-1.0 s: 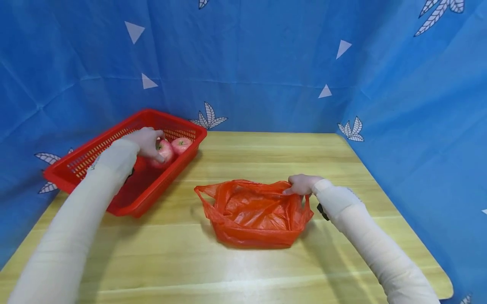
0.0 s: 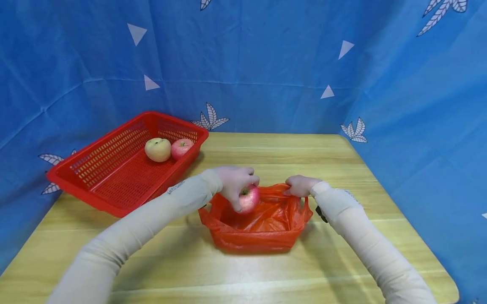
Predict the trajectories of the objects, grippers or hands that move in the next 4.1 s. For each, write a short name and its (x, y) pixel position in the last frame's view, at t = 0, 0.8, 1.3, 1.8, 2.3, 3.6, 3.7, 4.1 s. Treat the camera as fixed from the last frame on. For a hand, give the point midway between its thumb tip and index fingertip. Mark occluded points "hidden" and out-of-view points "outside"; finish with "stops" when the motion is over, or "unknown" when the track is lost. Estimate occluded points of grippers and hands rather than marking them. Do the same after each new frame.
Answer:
red plastic bag: (256, 221) (253, 211) (253, 206) (251, 204) stops
red apple: (247, 198) (234, 192) (234, 184) (231, 182) stops
pale yellow round fruit: (157, 149) (157, 149) (157, 149) (157, 149) (157, 149) (160, 149) (159, 147) (171, 129)
left hand: (251, 198) (241, 189) (240, 183) (234, 157) (174, 131) (161, 147) (162, 146) (175, 130)
right hand: (287, 193) (284, 193) (280, 186) (276, 181) stops

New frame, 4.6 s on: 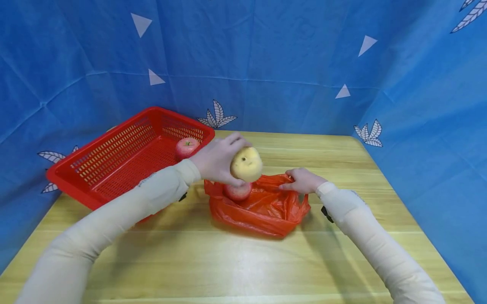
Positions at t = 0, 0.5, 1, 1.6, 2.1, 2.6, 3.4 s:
pale yellow round fruit: (247, 165) (269, 185) (267, 191) stops
pinkish red apple: (188, 149) (188, 149) (188, 149) (188, 149) (188, 149) (188, 147) (183, 116)
left hand: (249, 165) (270, 186) (270, 189) (263, 154) (194, 122) (192, 143) (188, 117)

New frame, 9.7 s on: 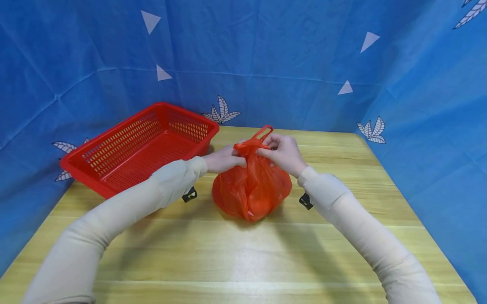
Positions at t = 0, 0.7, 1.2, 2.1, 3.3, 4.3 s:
right hand: (262, 150) (259, 147) (261, 150) (260, 158) (260, 163) (268, 152)

